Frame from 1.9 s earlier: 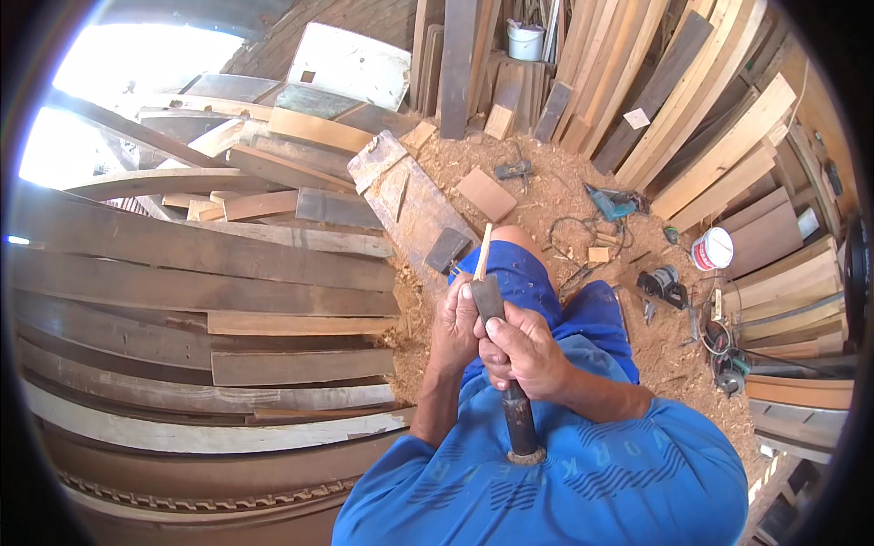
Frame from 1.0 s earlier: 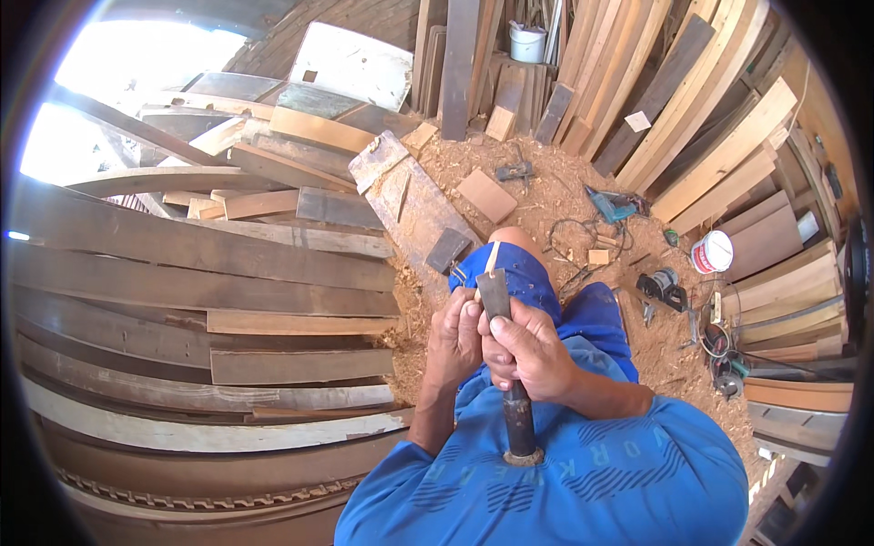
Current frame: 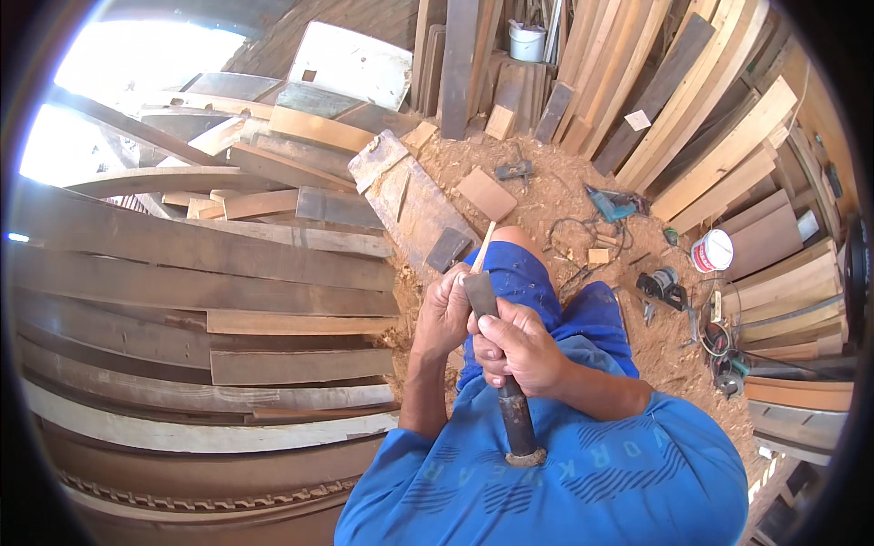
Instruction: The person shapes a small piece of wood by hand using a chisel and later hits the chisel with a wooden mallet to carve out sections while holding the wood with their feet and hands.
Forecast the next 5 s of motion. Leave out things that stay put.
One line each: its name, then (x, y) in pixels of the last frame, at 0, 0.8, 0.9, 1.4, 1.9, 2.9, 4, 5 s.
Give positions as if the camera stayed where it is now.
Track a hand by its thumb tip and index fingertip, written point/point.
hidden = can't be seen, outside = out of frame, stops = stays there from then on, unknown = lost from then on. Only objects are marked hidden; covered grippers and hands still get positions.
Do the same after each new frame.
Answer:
wide chisel with dark handle: (504, 371) (506, 365) (509, 365) (551, 310) (544, 305) (506, 366) (505, 366) (557, 308)
small thin wooden stick: (481, 255) (487, 262) (491, 265) (496, 308) (492, 284) (487, 257) (481, 257) (508, 304)
left hand: (462, 272)/(480, 294) (473, 285)/(487, 304) (474, 289)/(486, 307) (487, 330)/(490, 330) (483, 299)/(500, 311) (465, 277)/(487, 272) (461, 271)/(481, 284) (496, 319)/(495, 317)
right hand: (484, 320)/(475, 330) (495, 308)/(486, 318) (495, 311)/(486, 321) (530, 273)/(526, 279) (534, 259)/(520, 258) (491, 307)/(482, 317) (486, 310)/(479, 324) (534, 272)/(532, 272)

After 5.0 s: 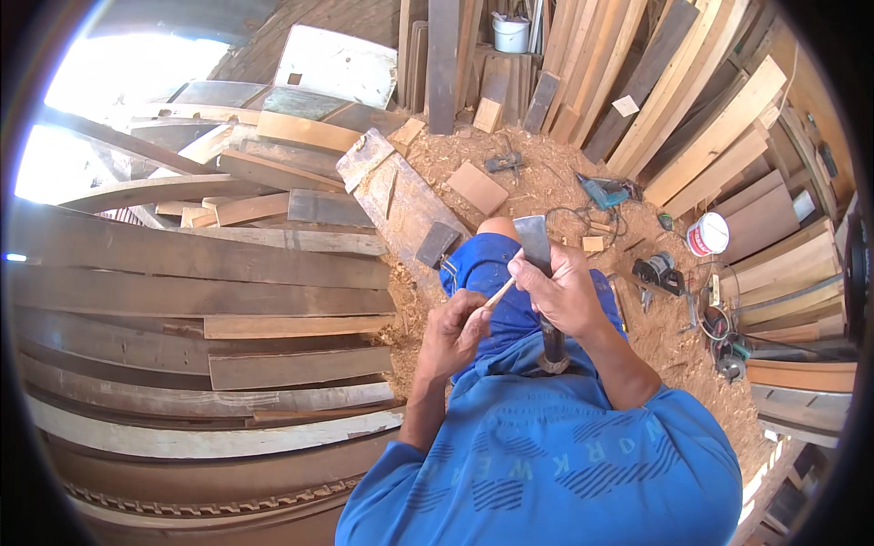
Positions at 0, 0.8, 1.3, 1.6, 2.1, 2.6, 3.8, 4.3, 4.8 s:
wide chisel with dark handle: (545, 298) (525, 293) (480, 365) (524, 350) (480, 367) (494, 327) (506, 350) (473, 356) (518, 357)
small thin wooden stick: (497, 295) (428, 248) (446, 261) (490, 344) (448, 252) (429, 261) (484, 288) (437, 243) (493, 354)
left hand: (486, 311)/(484, 309) (428, 265)/(450, 262) (431, 277)/(455, 280) (479, 342)/(494, 349) (445, 276)/(461, 279) (431, 277)/(442, 274) (484, 316)/(499, 329) (428, 261)/(448, 260) (479, 348)/(492, 356)
right hand: (520, 262)/(518, 262) (524, 241)/(508, 237) (457, 319)/(449, 331) (526, 307)/(512, 317) (464, 313)/(454, 321) (488, 269)/(472, 262) (506, 304)/(493, 312) (449, 304)/(443, 312) (523, 318)/(512, 325)

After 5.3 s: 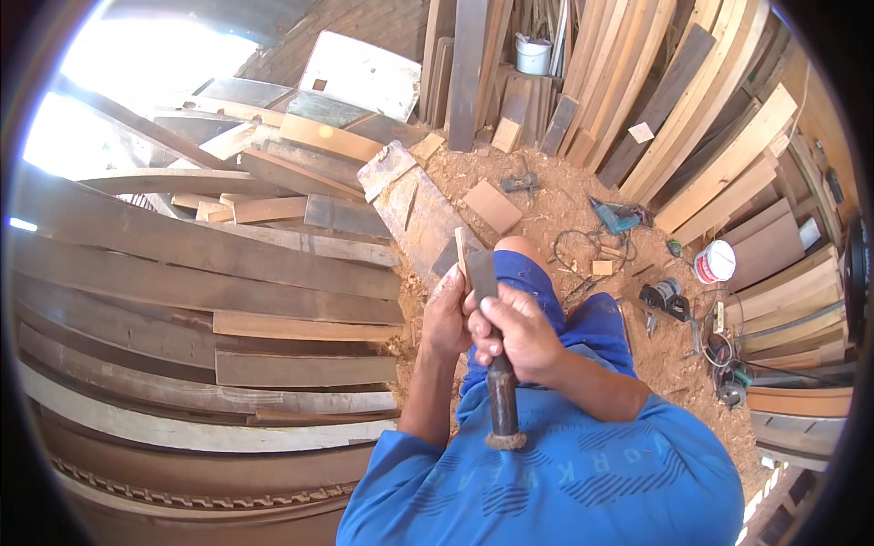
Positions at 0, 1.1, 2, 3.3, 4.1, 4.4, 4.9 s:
wide chisel with dark handle: (498, 352) (501, 358) (515, 342) (495, 366) (509, 352) (494, 377) (530, 353)
small thin wooden stick: (462, 254) (464, 253) (462, 257) (470, 260) (467, 265) (471, 274) (506, 342)
left hand: (451, 278)/(472, 289) (450, 272)/(475, 272) (462, 275)/(477, 276) (457, 279)/(475, 278) (460, 279)/(479, 277) (457, 293)/(474, 287) (498, 342)/(506, 337)
right hand: (485, 302)/(470, 306) (486, 309)/(474, 314) (508, 290)/(496, 294) (479, 318)/(471, 327) (502, 296)/(486, 299) (478, 328)/(468, 338) (520, 317)/(507, 328)

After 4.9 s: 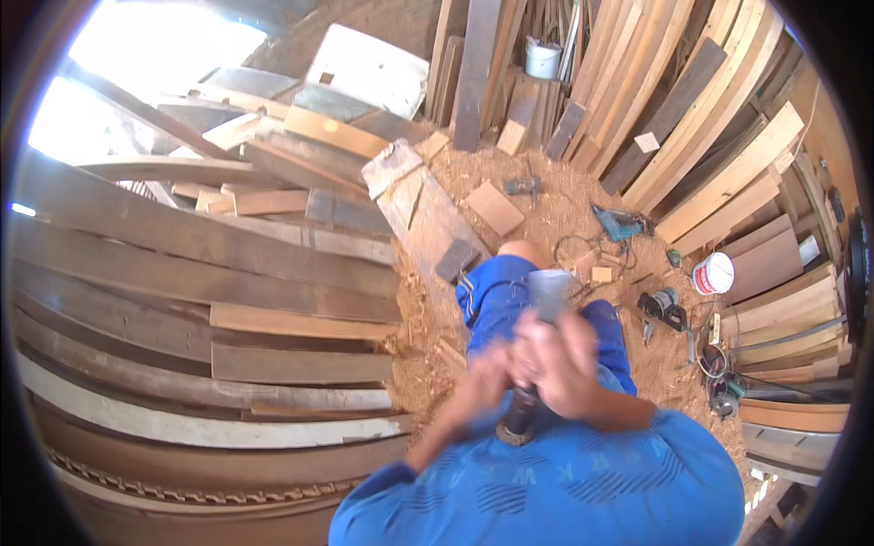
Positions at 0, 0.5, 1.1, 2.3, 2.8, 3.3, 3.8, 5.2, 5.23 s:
wide chisel with dark handle: (533, 360) (542, 311) (535, 316) (528, 346) (518, 372) (504, 378) (514, 362) (547, 309) (546, 309)
small thin wooden stick: (507, 347) (505, 303) (496, 292) (483, 295) (494, 317) (486, 274) (476, 281) (512, 310) (511, 310)
left hand: (499, 347)/(507, 341) (499, 311)/(518, 313) (481, 306)/(504, 324) (480, 316)/(496, 313) (487, 312)/(502, 316) (470, 293)/(487, 300) (466, 295)/(484, 300) (499, 321)/(515, 335) (498, 319)/(514, 333)
right hand: (524, 325)/(510, 334) (514, 283)/(511, 282) (528, 274)/(513, 273) (527, 295)/(514, 297) (507, 332)/(495, 340) (494, 331)/(485, 340) (508, 307)/(496, 314) (520, 284)/(512, 265) (519, 284)/(511, 265)

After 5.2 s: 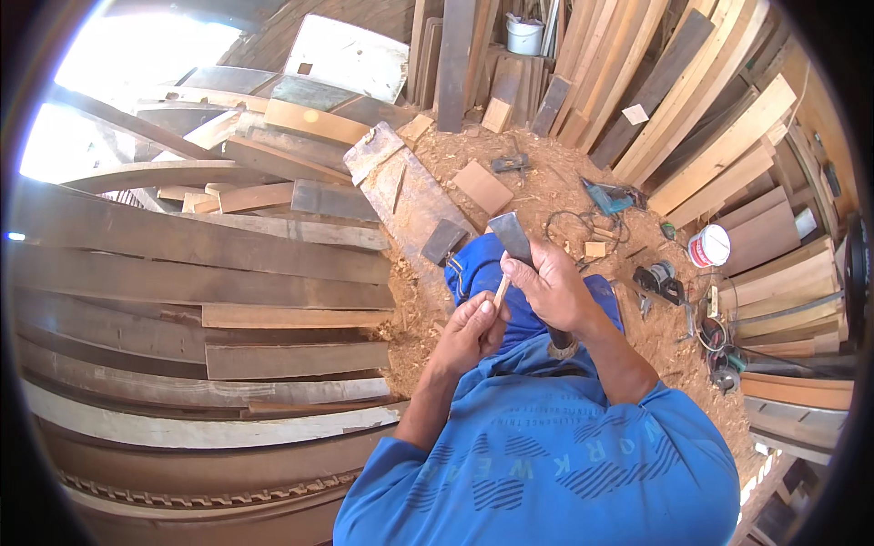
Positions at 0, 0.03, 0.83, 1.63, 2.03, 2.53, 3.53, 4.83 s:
wide chisel with dark handle: (537, 287) (536, 287) (496, 362) (515, 322) (497, 363) (510, 363) (493, 351) (495, 369)
small thin wooden stick: (501, 289) (500, 289) (474, 253) (462, 240) (467, 250) (478, 256) (453, 238) (462, 251)
left hand: (488, 301)/(506, 315) (487, 299)/(505, 313) (458, 272)/(476, 276) (450, 260)/(476, 266) (452, 269)/(472, 270) (482, 293)/(503, 290) (443, 259)/(466, 259) (443, 268)/(462, 277)
right hand: (507, 262)/(498, 242) (506, 262)/(497, 243) (477, 311)/(468, 321) (513, 259)/(496, 256) (475, 311)/(466, 321) (497, 315)/(486, 327) (476, 293)/(464, 300) (472, 319)/(465, 331)

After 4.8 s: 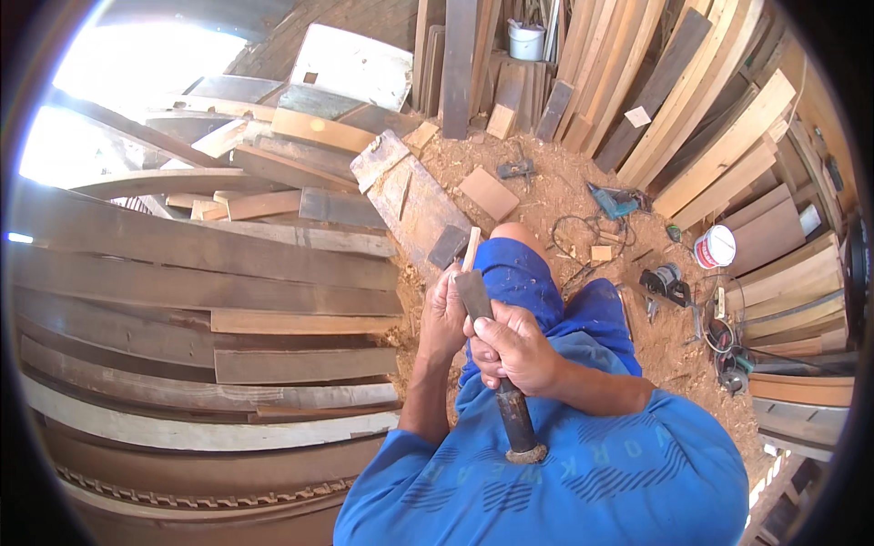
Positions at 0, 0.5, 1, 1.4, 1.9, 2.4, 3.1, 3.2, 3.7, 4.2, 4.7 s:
wide chisel with dark handle: (501, 370) (562, 335) (542, 300) (512, 333) (511, 363) (508, 340) (530, 351) (576, 332) (559, 290) (525, 324) (519, 353)
small thin wooden stick: (470, 255) (526, 337) (511, 291) (480, 243) (486, 262) (471, 250) (510, 308) (523, 342) (521, 286) (486, 247) (496, 281)
left hand: (451, 272)/(470, 280) (500, 343)/(511, 364) (499, 301)/(522, 320) (466, 258)/(485, 268) (476, 285)/(493, 300) (452, 268)/(478, 276) (505, 328)/(511, 340) (508, 348)/(511, 364) (509, 303)/(522, 309) (478, 266)/(493, 285) (486, 313)/(492, 329)
right hand: (480, 321)/(472, 333) (549, 295)/(535, 303) (518, 267)/(509, 275) (508, 275)/(494, 281) (507, 312)/(495, 323) (497, 283)/(488, 292) (545, 308)/(529, 317) (577, 287)/(562, 295) (532, 261)/(525, 249) (524, 268)/(510, 268) (514, 304)/(503, 313)

